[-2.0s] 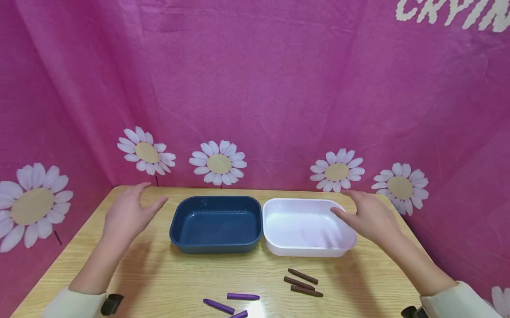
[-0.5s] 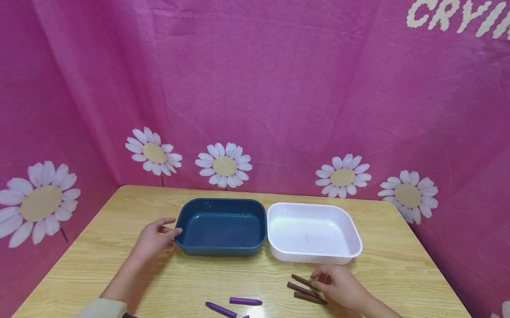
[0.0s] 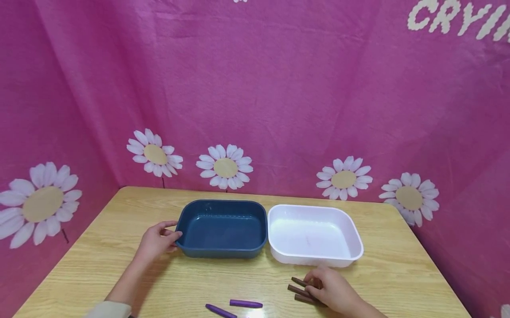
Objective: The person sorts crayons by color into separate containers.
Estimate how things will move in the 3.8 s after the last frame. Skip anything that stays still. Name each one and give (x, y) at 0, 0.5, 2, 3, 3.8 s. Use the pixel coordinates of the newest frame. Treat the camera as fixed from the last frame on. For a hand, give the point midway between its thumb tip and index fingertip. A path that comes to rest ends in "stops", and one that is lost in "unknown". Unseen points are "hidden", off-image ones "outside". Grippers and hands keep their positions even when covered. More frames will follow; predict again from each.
brown crayon: (305, 284) (305, 283) (278, 249) (254, 239) (238, 237)
right hand: (305, 281) (304, 279) (279, 246) (258, 237) (243, 235)

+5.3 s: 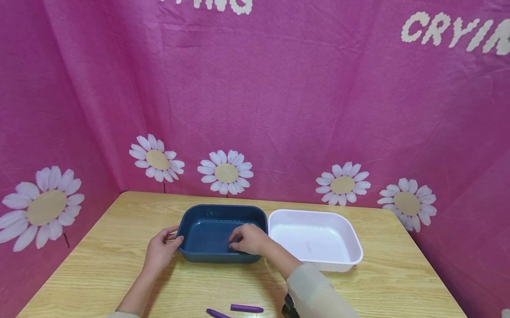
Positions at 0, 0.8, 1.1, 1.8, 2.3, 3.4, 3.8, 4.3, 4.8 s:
brown crayon: (304, 297) (304, 297) (304, 297) (304, 297) (304, 297) (303, 297) (303, 297) (304, 293) (303, 280)
right hand: (234, 241) (244, 239) (253, 243) (277, 258) (294, 274) (301, 289) (302, 289) (303, 288) (304, 275)

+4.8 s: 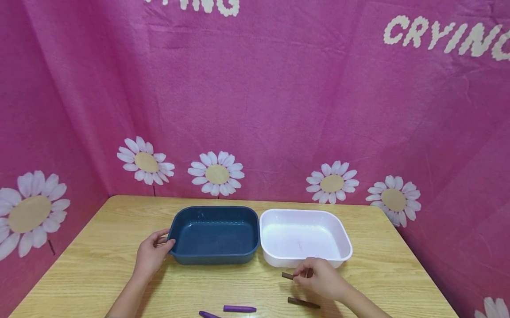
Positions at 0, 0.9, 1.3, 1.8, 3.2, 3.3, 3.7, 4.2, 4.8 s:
brown crayon: (294, 277) (276, 265) (269, 259) (258, 249) (226, 243) (224, 244) (223, 246) (220, 250) (222, 246)
right hand: (295, 272) (279, 261) (272, 256) (261, 247) (230, 240) (229, 241) (227, 243) (225, 245) (225, 240)

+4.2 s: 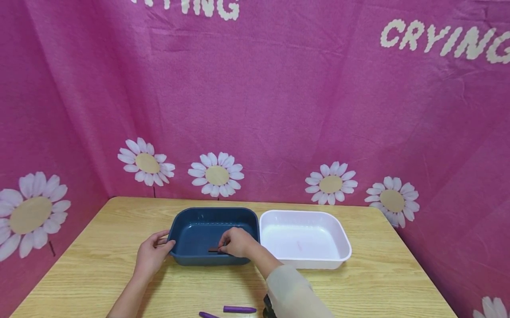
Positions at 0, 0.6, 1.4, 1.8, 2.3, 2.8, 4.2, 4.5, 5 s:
brown crayon: (303, 303) (303, 303) (303, 303) (303, 303) (303, 303) (303, 303) (314, 313) (314, 312) (313, 300)
right hand: (225, 246) (225, 241) (240, 238) (248, 251) (268, 264) (286, 276) (315, 308) (316, 308) (315, 296)

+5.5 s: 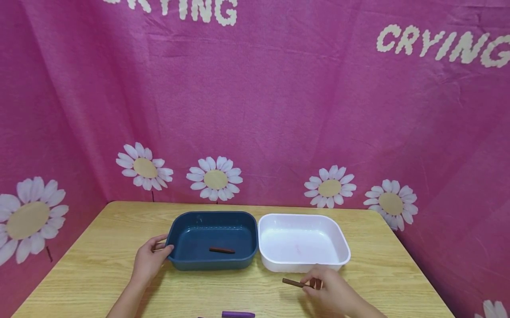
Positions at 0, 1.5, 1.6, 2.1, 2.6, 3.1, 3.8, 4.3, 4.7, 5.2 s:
brown crayon: (298, 284) (254, 244) (251, 242) (242, 236) (233, 234) (225, 240) (220, 243) (222, 239) (225, 241) (227, 240)
right hand: (302, 281) (262, 242) (258, 241) (249, 235) (241, 234) (233, 239) (230, 242) (231, 238) (230, 235) (236, 225)

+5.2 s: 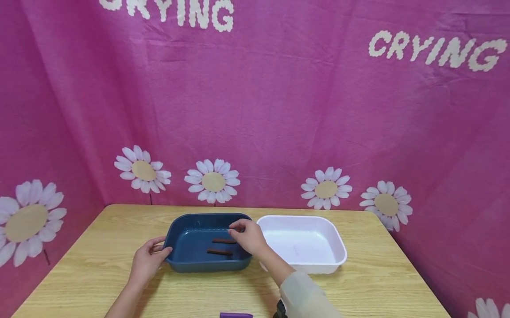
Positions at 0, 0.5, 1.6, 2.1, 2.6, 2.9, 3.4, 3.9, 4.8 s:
purple crayon: (236, 315) (236, 315) (236, 315) (236, 315) (236, 315) (242, 315) (241, 316) (240, 298) (252, 250)
left hand: (175, 239) (176, 239) (181, 248) (221, 280) (242, 302) (243, 306) (242, 311) (241, 296) (253, 250)
right hand: (233, 226) (247, 220) (316, 216) (341, 225) (338, 233) stops

